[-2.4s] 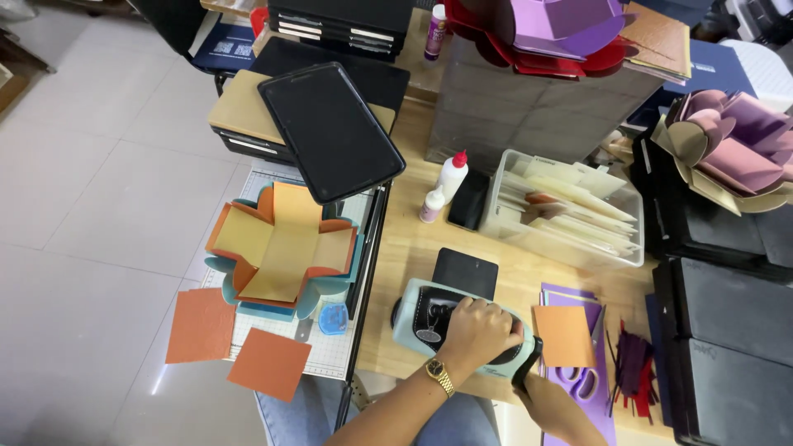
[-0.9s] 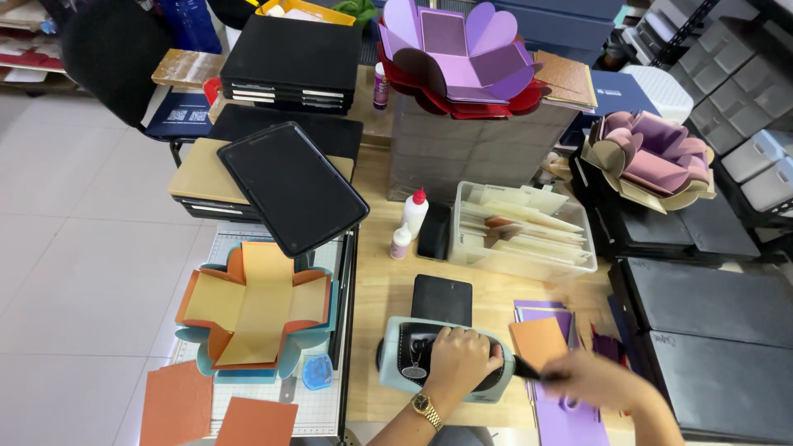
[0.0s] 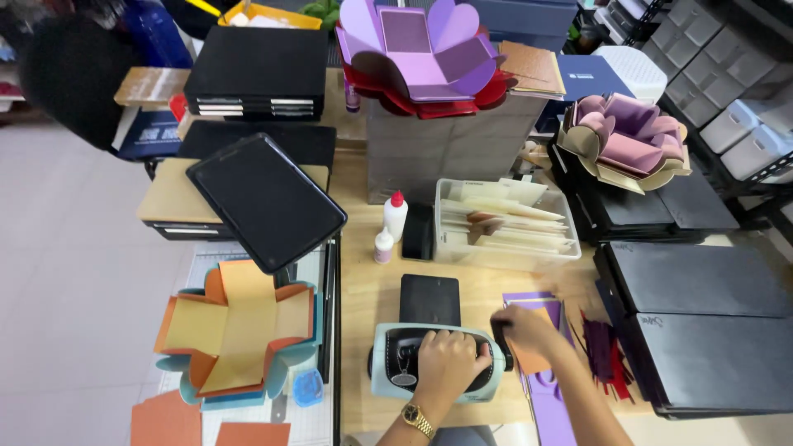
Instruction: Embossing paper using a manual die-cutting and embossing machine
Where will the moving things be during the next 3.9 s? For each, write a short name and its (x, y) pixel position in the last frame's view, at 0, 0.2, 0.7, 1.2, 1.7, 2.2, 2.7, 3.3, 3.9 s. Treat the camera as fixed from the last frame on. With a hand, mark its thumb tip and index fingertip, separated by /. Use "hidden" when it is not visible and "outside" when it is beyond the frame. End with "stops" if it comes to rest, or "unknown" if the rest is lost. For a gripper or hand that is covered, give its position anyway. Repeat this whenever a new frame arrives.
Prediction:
right hand: (506, 336)/(497, 337) (498, 398)/(505, 397) (514, 325)/(496, 313) (541, 385)/(525, 376) (509, 420)/(506, 408) (496, 355)/(495, 352) (525, 349)/(519, 343) (504, 382)/(503, 400) (506, 353)/(513, 364)

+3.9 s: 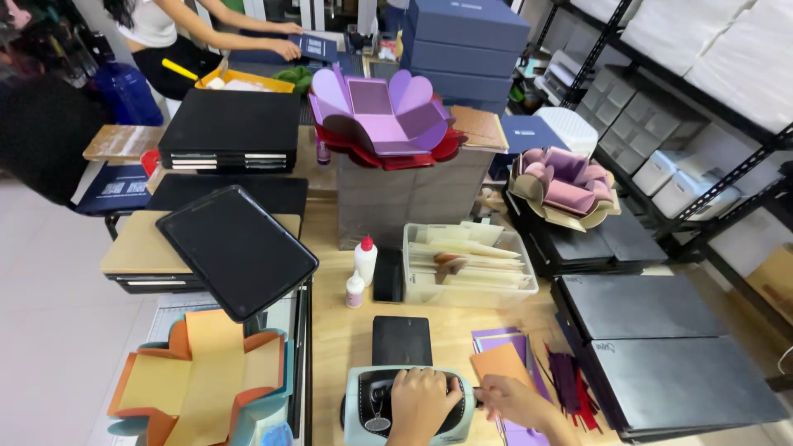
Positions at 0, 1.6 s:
black cutting plate: (401, 342) (520, 337)
left hand: (452, 378)/(437, 388) (454, 408)/(429, 389)
right hand: (477, 387)/(484, 398) (535, 350)/(535, 334)

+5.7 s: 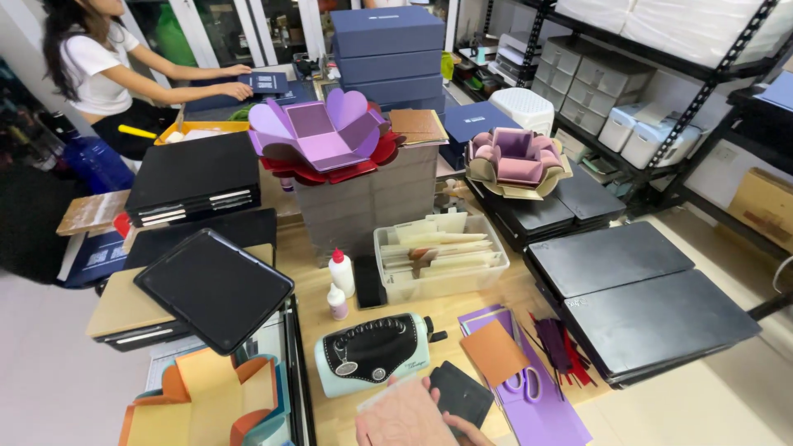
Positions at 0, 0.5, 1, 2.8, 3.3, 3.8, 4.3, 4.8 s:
translucent embossing folder: hidden (410, 419) (452, 378) (510, 379) (494, 402) (490, 393) (493, 387) (489, 379)
orange paper square: hidden (408, 419) (448, 432) outside stops
orange paper square: hidden hidden hidden outside outside outside (438, 415) (466, 406)

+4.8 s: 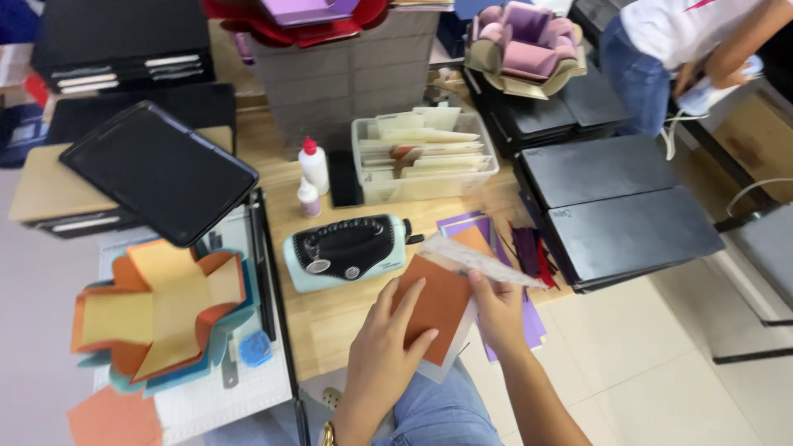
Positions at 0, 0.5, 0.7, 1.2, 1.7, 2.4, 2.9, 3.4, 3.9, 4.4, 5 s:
black cutting plate: (385, 323) (385, 323) (385, 323) (385, 323) (385, 323) (385, 323) (385, 323) (411, 316) (393, 338) (360, 367) (433, 303)
translucent embossing folder: (461, 285) (446, 314) (455, 319) (454, 316) (441, 317) (427, 318) (440, 299) (483, 301) (470, 332) (419, 314) hidden
orange paper square: (434, 307) (434, 316) (441, 322) (433, 332) (434, 322) (422, 331) (438, 300) (477, 307) (467, 339) (415, 318) hidden
left hand: (433, 333)/(422, 282) (443, 311)/(420, 293) (429, 324)/(412, 286) (423, 340)/(424, 322) (417, 337)/(417, 316) (389, 348)/(420, 320) (425, 339)/(424, 336) (430, 369)/(386, 317) (403, 386)/(361, 332) (374, 426)/(330, 367) (436, 351)/(407, 300)
right hand: (473, 271)/(468, 259) (456, 286)/(462, 268) (462, 291)/(468, 275) (464, 297)/(468, 275) (469, 286)/(463, 273) (476, 316)/(464, 276) (470, 303)/(465, 305) (511, 311)/(502, 307) (490, 345)/(488, 348) (437, 324)/(450, 324) (466, 343)/(452, 353)

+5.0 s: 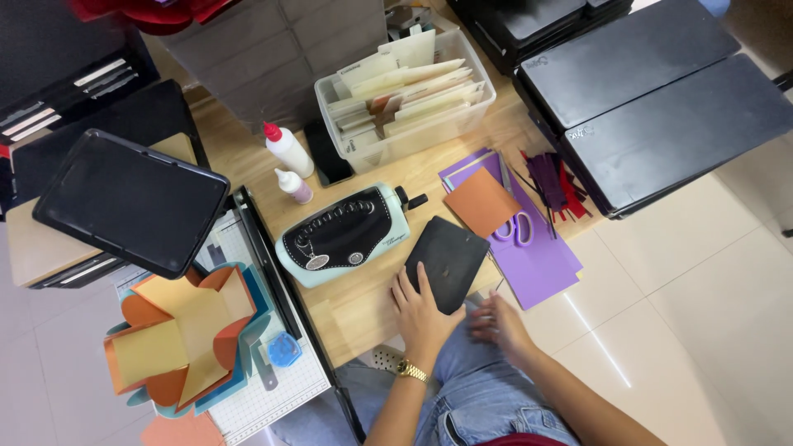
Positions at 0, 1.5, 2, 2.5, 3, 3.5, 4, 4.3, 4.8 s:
mint and black embossing machine: (343, 234) (343, 234) (343, 234) (343, 234) (345, 248) (362, 275) (368, 264) (364, 266) (364, 271)
black cutting plate: (446, 263) (391, 303) (384, 304) (375, 296) (382, 303) (396, 327) (388, 328) stops
left hand: (459, 309)/(418, 265) (395, 320)/(373, 316) (389, 329)/(372, 319) (375, 303)/(348, 292) (377, 309)/(358, 294) (391, 329)/(360, 309) (387, 334)/(363, 318) stops
right hand: (492, 291)/(480, 303) (415, 308)/(415, 288) (411, 313)/(410, 297) (394, 280)/(402, 264) (337, 240)/(344, 228) (357, 268)/(363, 255) (445, 254)/(436, 243) (464, 273)/(447, 256) (420, 198)/(405, 175)

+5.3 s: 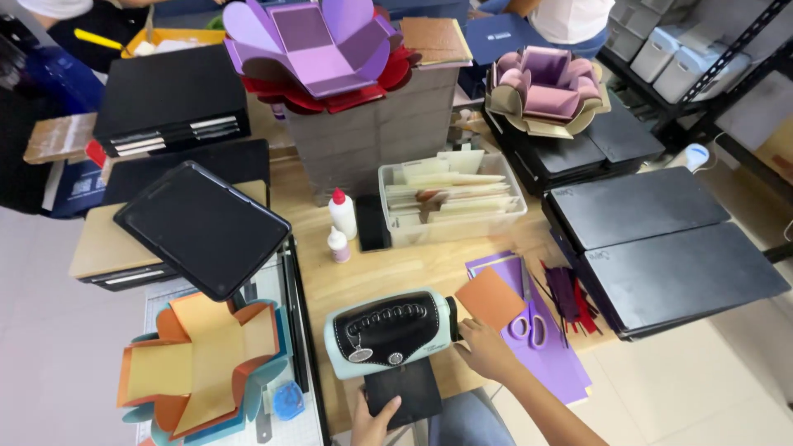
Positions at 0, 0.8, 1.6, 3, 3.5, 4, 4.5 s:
left hand: (396, 394)/(375, 383) (395, 293)/(387, 311) (393, 296)/(387, 316) (397, 299)/(389, 319) stops
right hand: (453, 344)/(462, 340) (445, 270)/(436, 263) (479, 328)/(467, 320) (476, 322)/(483, 323) (450, 312)/(449, 305) (467, 270)/(468, 269) (487, 349)/(492, 344)

